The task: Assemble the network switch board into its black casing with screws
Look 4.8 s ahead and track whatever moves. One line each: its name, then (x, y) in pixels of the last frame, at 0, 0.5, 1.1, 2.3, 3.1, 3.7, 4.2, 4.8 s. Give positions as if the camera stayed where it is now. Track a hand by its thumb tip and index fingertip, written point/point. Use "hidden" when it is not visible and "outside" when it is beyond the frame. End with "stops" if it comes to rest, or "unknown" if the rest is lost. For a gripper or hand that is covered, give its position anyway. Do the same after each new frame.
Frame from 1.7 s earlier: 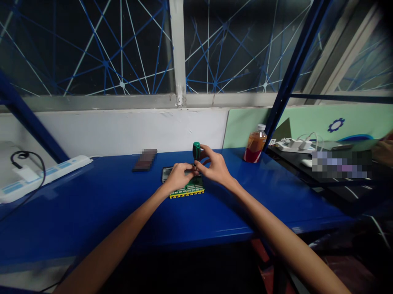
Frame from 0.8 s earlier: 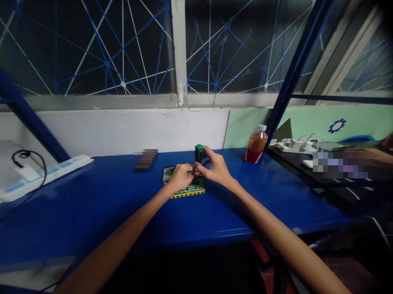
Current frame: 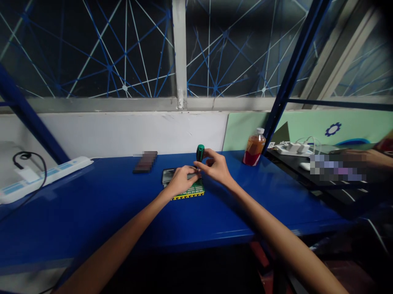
green-handled screwdriver: (200, 156) (214, 151) (211, 152) (211, 148) (192, 143) (176, 155) stops
left hand: (200, 175)/(202, 174) (199, 178)/(202, 177) (199, 179)/(202, 179) (202, 180)/(203, 182) (183, 167)/(186, 166) (177, 177)/(178, 177) stops
right hand: (197, 162)/(199, 156) (212, 155)/(214, 154) (209, 157)/(210, 154) (206, 151)/(209, 149) (186, 150)/(191, 149) (172, 162)/(180, 162) (171, 165)/(176, 163) (171, 165)/(173, 154)

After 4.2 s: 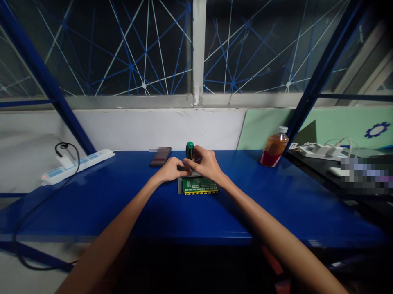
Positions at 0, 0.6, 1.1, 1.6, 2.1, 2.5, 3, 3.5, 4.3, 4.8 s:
right hand: (187, 160)/(191, 158) (187, 160)/(189, 149) stops

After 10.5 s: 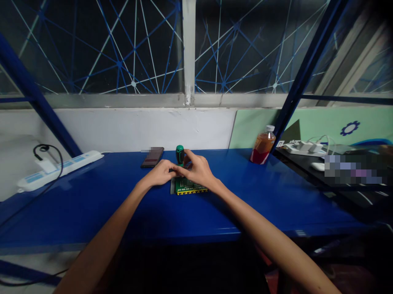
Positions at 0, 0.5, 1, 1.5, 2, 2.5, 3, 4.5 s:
green-handled screwdriver: (180, 156) (181, 156) (183, 154) (221, 151) (219, 166) (219, 164) (218, 166) (215, 161)
network switch board with yellow ports on a black base: (192, 186) (192, 186) (192, 186) (192, 185) (192, 184) (192, 182) (191, 176) (190, 172)
left hand: (179, 173)/(180, 178) (181, 173)/(181, 177) (183, 172)/(183, 175) (191, 182)/(191, 176) (189, 200)/(193, 178) (190, 192)/(192, 179) (188, 175)/(189, 174) (185, 183)/(185, 162)
right hand: (177, 167)/(179, 155) (179, 166)/(180, 153) (178, 163)/(182, 156) (219, 153)/(219, 150) (217, 169)/(219, 165) (214, 167)/(217, 159) (217, 163)/(221, 160) (199, 182)/(200, 161)

